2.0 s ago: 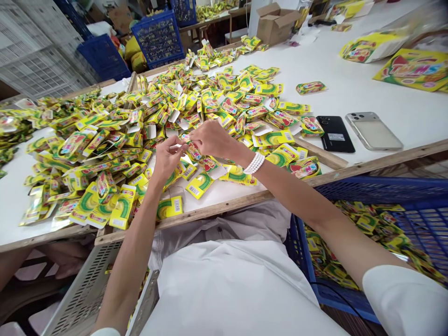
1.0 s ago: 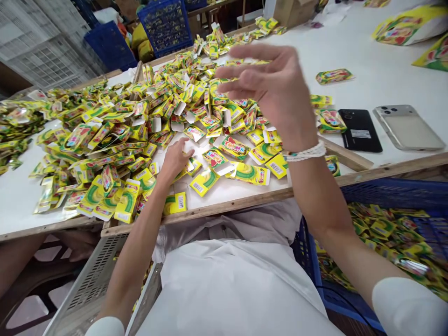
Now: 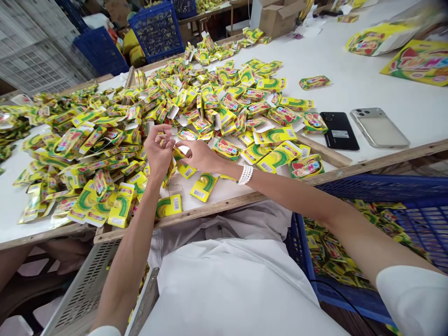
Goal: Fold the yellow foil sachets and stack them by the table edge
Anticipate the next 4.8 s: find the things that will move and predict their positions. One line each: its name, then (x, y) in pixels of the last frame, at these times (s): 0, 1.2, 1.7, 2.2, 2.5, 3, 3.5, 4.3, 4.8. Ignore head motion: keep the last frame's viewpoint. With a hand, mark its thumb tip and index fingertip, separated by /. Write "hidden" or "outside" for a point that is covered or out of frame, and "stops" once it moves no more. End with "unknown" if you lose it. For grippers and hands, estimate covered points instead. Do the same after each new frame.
yellow sachet: (175, 149) (188, 145) stops
left hand: (179, 137)/(172, 131) (186, 138)/(183, 141) (187, 138)/(180, 134) (181, 137)/(181, 132) (182, 137)/(182, 132) (189, 139)/(186, 137) (189, 137)/(188, 141) (187, 139)/(186, 142) (185, 137)/(184, 140)
right hand: (180, 160)/(173, 148) (181, 133)/(190, 138) (179, 134)/(191, 142) (189, 137)/(182, 130) (192, 138)/(181, 132) (190, 137)/(184, 137) (188, 135)/(186, 139) (184, 135)/(187, 142) (185, 143)/(186, 143)

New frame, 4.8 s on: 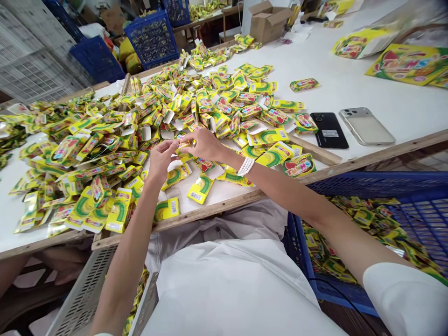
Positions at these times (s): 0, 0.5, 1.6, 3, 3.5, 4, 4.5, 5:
yellow sachet: (184, 151) (202, 23) hidden hidden hidden hidden hidden hidden
yellow sachet: hidden (159, 146) (162, 145) (185, 146) (189, 149) stops
left hand: (181, 141)/(180, 144) (163, 149)/(163, 141) (160, 150)/(163, 143) (183, 142)/(175, 137) (183, 147)/(179, 145) (189, 147)/(180, 136) (188, 143)/(182, 139) (184, 140)/(181, 142)
right hand: (182, 146)/(183, 146) (238, 65)/(238, 40) (197, 149)/(193, 155) (185, 145)/(186, 130) (191, 143)/(181, 141) (184, 125)/(187, 136) (185, 138)/(182, 136) (182, 140)/(180, 138)

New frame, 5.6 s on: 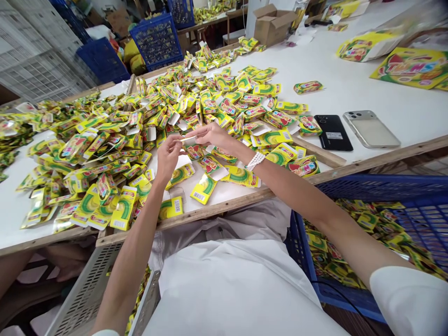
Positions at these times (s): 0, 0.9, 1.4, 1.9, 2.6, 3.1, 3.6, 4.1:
left hand: (183, 141)/(184, 140) (192, 143)/(190, 141) (189, 140)/(189, 142) (190, 140)/(188, 143) (192, 145)/(190, 144) (190, 142)/(185, 145) (190, 146)/(184, 147) (194, 150)/(188, 140)
right hand: (192, 143)/(186, 139) (191, 141)/(185, 139) (187, 141)/(183, 141) (188, 142)/(182, 141) (193, 144)/(185, 145) (194, 143)/(187, 142) (196, 144)/(187, 140) (201, 139)/(193, 138)

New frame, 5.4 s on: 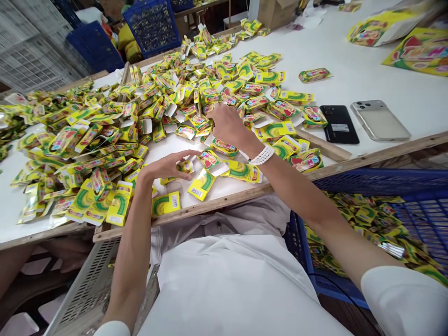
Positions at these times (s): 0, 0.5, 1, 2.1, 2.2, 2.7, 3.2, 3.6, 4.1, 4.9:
yellow sachet: (182, 169) (177, 156) (193, 144) stops
left hand: (196, 175)/(202, 157) (187, 142)/(180, 127) (192, 143)/(176, 126) (189, 142)/(183, 138) (191, 143)/(186, 141) (192, 144)/(192, 138) (195, 144)/(194, 141) (185, 136)/(178, 133) (187, 138)/(181, 138) (188, 142)/(179, 144)
right hand: (214, 124)/(208, 123) (189, 134)/(183, 124) (188, 133)/(185, 120) (186, 130)/(188, 128) (185, 130)/(188, 128) (186, 134)/(184, 129) (178, 124)/(195, 135) (183, 135)/(182, 135) (184, 138)/(181, 139) (189, 139)/(187, 144)

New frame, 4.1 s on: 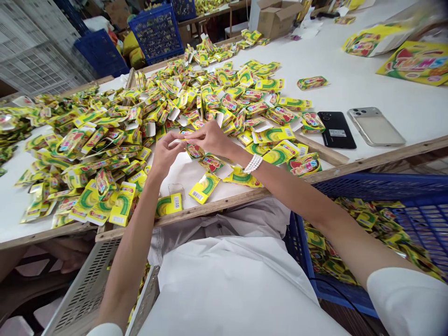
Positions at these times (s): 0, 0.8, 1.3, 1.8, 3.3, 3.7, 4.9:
yellow sachet: hidden hidden hidden hidden (176, 127) (200, 124) (191, 134)
left hand: (189, 141)/(184, 141) (190, 145)/(181, 147) (187, 145)/(183, 148) (181, 145)/(185, 139) (176, 132)/(170, 127) (196, 146)/(200, 144) (174, 142)/(174, 133)
right hand: (186, 141)/(183, 142) (191, 142)/(189, 147) (194, 144)/(189, 146) (194, 141)/(203, 143) (182, 141)/(181, 126) (191, 117)/(197, 115) (190, 131)/(188, 113)

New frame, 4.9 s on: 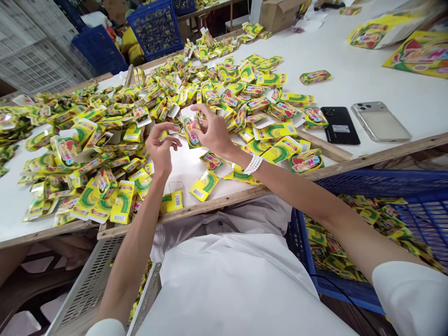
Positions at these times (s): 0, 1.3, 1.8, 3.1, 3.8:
yellow sachet: (191, 131) (193, 143) stops
left hand: (174, 139)/(173, 129) (193, 140)/(189, 138) (194, 143)/(196, 142) (189, 135)/(187, 136) (191, 135)/(186, 136)

